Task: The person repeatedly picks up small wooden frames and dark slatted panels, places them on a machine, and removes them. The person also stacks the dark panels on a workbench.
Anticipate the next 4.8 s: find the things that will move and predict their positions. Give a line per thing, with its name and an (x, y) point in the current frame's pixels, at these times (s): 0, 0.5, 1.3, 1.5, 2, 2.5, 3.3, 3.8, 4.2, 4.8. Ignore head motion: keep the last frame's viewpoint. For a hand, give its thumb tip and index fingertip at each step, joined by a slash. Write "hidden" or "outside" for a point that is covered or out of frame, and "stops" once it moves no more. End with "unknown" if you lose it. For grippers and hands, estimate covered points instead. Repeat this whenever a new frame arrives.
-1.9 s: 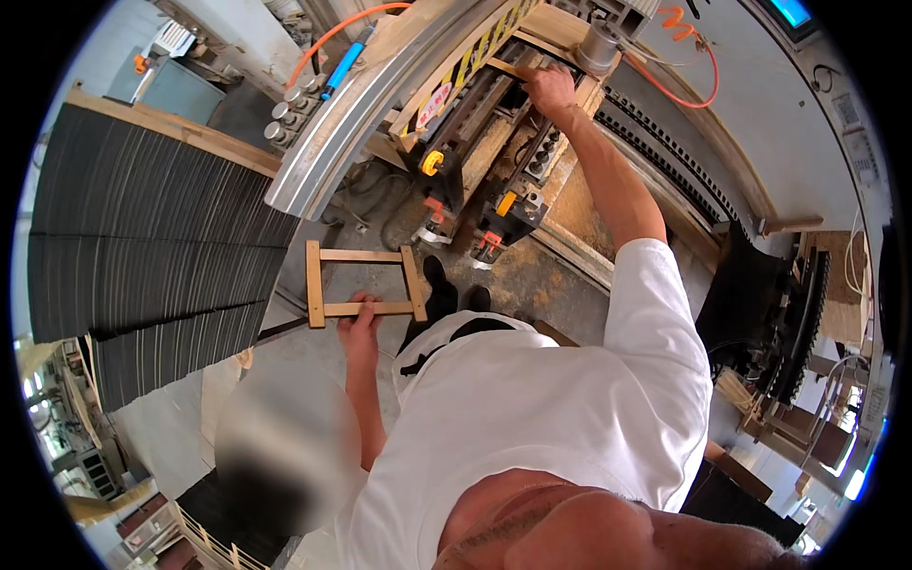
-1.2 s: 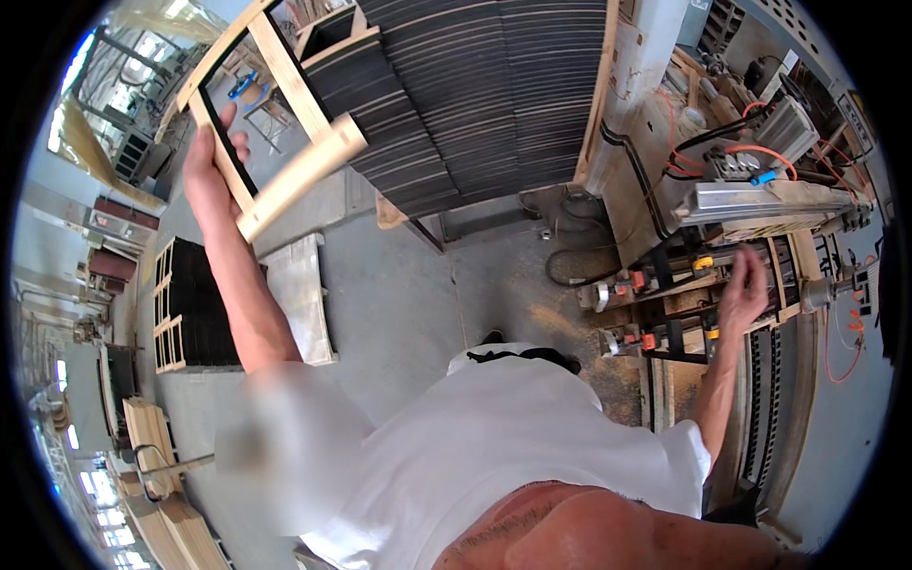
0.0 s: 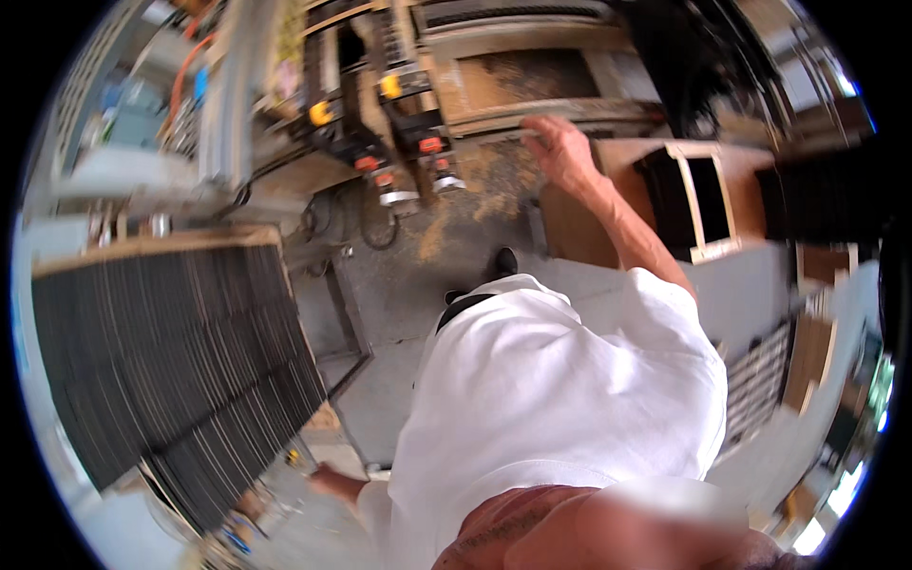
small wooden frame with black edges: (346, 7) (346, 7) (346, 7) (329, 14) (350, 128) (359, 201) (360, 243) (275, 376) (217, 552) (164, 491)
small wooden frame with black edges: (704, 199) (702, 183) (573, 19) outside (328, 26) (330, 12) (326, 16) (328, 8) stops
left hand: (321, 455)/(313, 456) (384, 238)/(388, 238) (322, 22)/(337, 34) (318, 23)/(326, 23) (357, 157)/(358, 147) (373, 220)/(368, 216) (375, 251)/(371, 249) (314, 381)/(300, 381) outside (170, 518)/(173, 507)
right hand: (530, 140)/(529, 124) (683, 208)/(693, 203) (596, 85)/(594, 66) (502, 38)/(498, 25) (346, 50)/(336, 45) (340, 29)/(329, 26) (338, 27)/(329, 25) (337, 22)/(327, 18) (284, 49)/(278, 44) (360, 177)/(355, 171)

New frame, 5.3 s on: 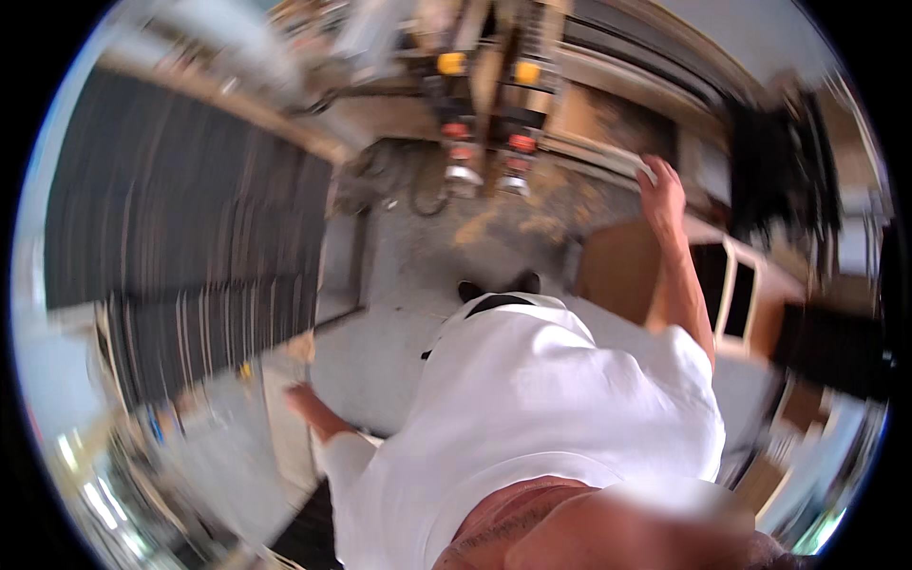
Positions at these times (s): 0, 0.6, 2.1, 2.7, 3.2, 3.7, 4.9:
small wooden frame with black edges: outside outside (468, 135) (440, 193) (443, 210) (323, 267) (116, 324)
small wooden frame with black edges: (738, 296) (738, 294) outside outside outside outside outside
left hand: (307, 373)/(297, 378) (447, 187)/(447, 184) (466, 166)/(467, 158) (449, 201)/(449, 199) (454, 214)/(450, 215) (343, 295)/(331, 285) (109, 360)/(114, 349)
right hand: (645, 173)/(651, 160) (720, 300)/(733, 293) (503, 16)/(492, 8) outside outside outside (485, 206)/(480, 193)

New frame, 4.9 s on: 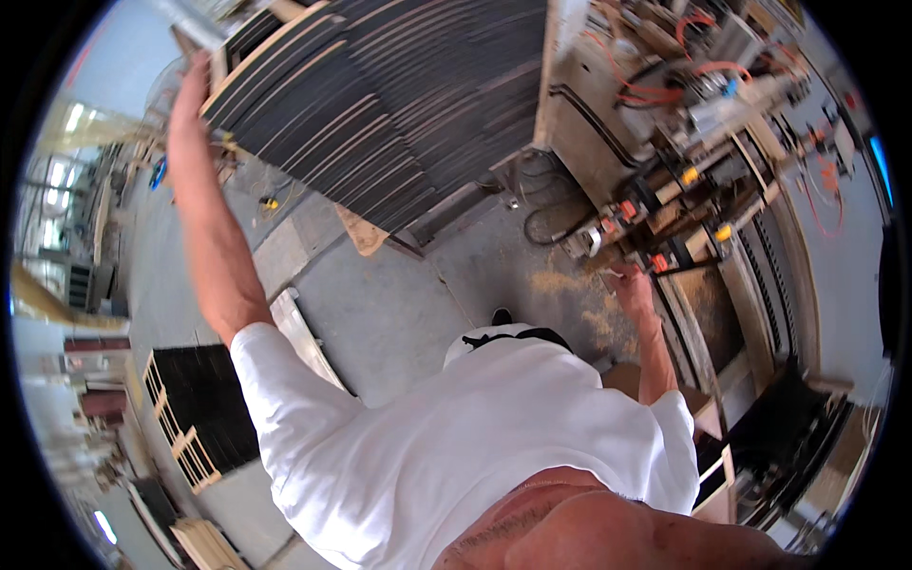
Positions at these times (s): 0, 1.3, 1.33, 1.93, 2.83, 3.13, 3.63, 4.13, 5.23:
small wooden frame with black edges: (755, 161) (755, 161) (755, 161) (737, 169) (637, 231) (616, 238) (608, 242) (601, 221) (240, 48)
small wooden frame with black edges: (717, 482) (748, 460) (757, 449) (793, 230) (752, 153) stops
left hand: (206, 64)/(217, 62) (724, 176)/(714, 178) (729, 169)/(717, 173) (727, 178)/(729, 180) (616, 246)/(617, 240) (600, 250)/(599, 245) (597, 255)/(592, 251) (575, 255)/(566, 234) (196, 73)/(209, 77)
right hand: (615, 280)/(619, 268) (716, 469)/(724, 470) (723, 461)/(732, 462) (770, 261)/(775, 254) (744, 172)/(741, 159) (744, 169)/(741, 160) (747, 170)/(745, 163) (744, 163)/(743, 152) (619, 260)/(620, 251)

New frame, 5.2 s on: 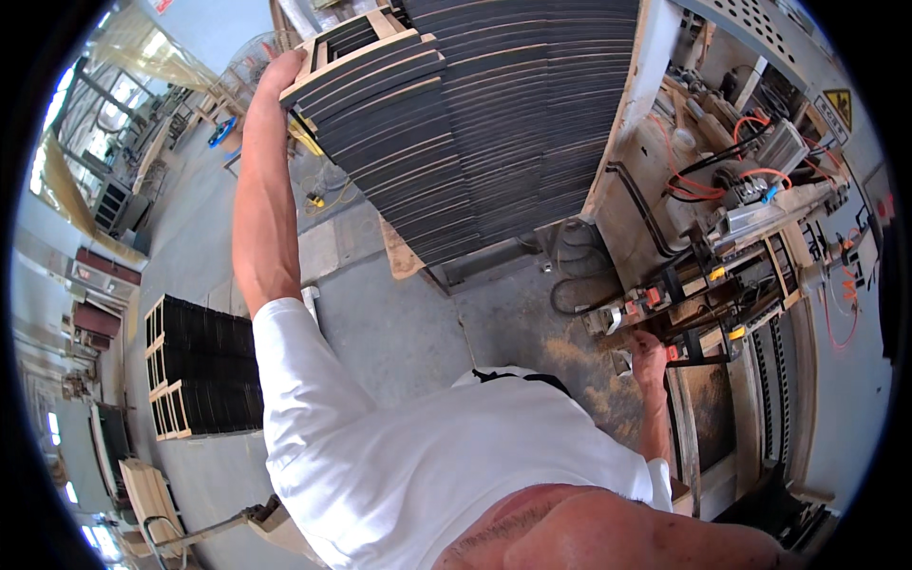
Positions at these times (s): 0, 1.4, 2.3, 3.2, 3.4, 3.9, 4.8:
small wooden frame with black edges: (778, 266) (778, 266) (743, 300) (645, 320) (633, 321) (618, 315) (277, 62)
small wooden frame with black edges: hidden (681, 567) (788, 309) (776, 260) stops
left hand: (299, 52)/(309, 61) (707, 308)/(703, 309) (728, 299)/(731, 300) (628, 327)/(627, 321) (619, 330)/(617, 323) (601, 333)/(596, 322) (225, 68)/(246, 69)
right hand: (634, 342)/(637, 334) (658, 567)/(667, 567) (773, 329)/(775, 316) (769, 275)/(766, 261) (770, 273)/(767, 262) (770, 271)/(768, 263) (679, 282)/(680, 275)

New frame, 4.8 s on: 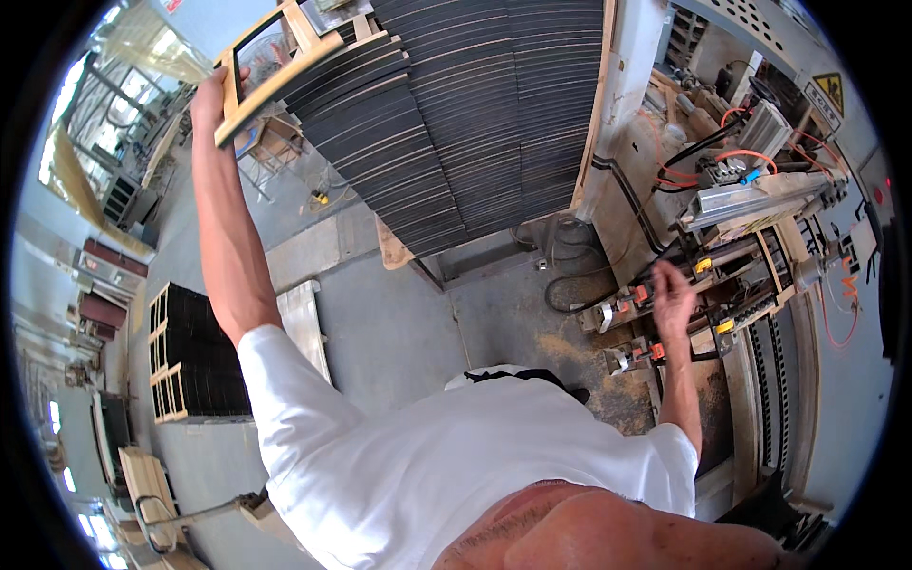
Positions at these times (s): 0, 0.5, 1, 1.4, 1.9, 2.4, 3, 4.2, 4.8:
small wooden frame with black edges: (274, 64) (324, 40) hidden hidden hidden hidden hidden hidden hidden
small wooden frame with black edges: (777, 256) (777, 256) (777, 256) (777, 256) (777, 256) (773, 264) (693, 309) (614, 314) (473, 196)
small wooden frame with black edges: (651, 567) (651, 567) (651, 567) outside outside (775, 437) (767, 267) (771, 256) (776, 260)
left hand: (230, 69)/(248, 70) (296, 41)/(306, 48) (350, 228)/(354, 230) (546, 362)/(537, 367) (709, 289)/(703, 292) (768, 251)/(761, 254) (672, 313)/(679, 309) (605, 325)/(602, 317) (419, 226)/(422, 205)
right hand: (660, 272)/(661, 265) (621, 353)/(625, 347) (680, 487)/(691, 485) (622, 561)/(629, 566) outside (740, 459)/(753, 455) (752, 286)/(754, 273) (765, 273)/(763, 262) (765, 245)/(768, 236)

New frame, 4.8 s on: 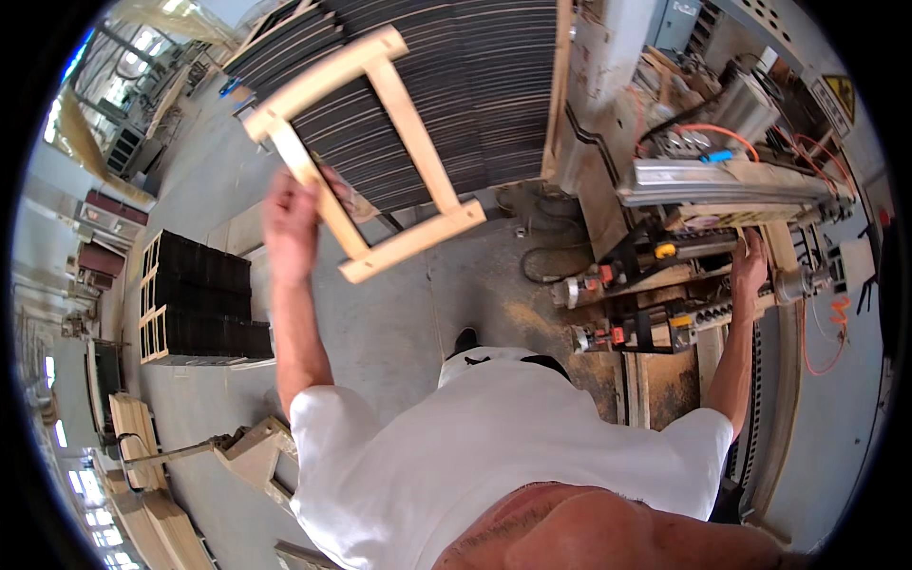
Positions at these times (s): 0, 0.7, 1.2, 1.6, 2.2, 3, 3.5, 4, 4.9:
small wooden frame with black edges: (363, 154) (288, 15) (306, 1) hidden hidden hidden hidden hidden hidden
small wooden frame with black edges: (758, 259) (758, 259) (758, 259) (758, 259) (758, 259) (739, 270) (626, 293) (576, 290) (536, 259)
small wooden frame with black edges: (556, 559) (556, 559) (556, 559) (556, 559) (564, 564) (753, 378) (741, 263) (754, 257) (752, 253)
left hand: (313, 181)/(323, 163) (252, 20)/(262, 25) (248, 46)/(250, 32) (387, 267)/(385, 266) (616, 298)/(615, 298) (730, 269)/(731, 272) (598, 303)/(606, 298) (559, 298)/(561, 293) (507, 279)/(507, 265)
right hand: (743, 239)/(748, 230) (559, 289)/(562, 282) (575, 353)/(584, 345) (590, 533)/(603, 540) (554, 557)/(562, 562) (725, 389)/(737, 383) (723, 273)/(727, 259) (742, 266)/(743, 252) (742, 264)/(743, 255)

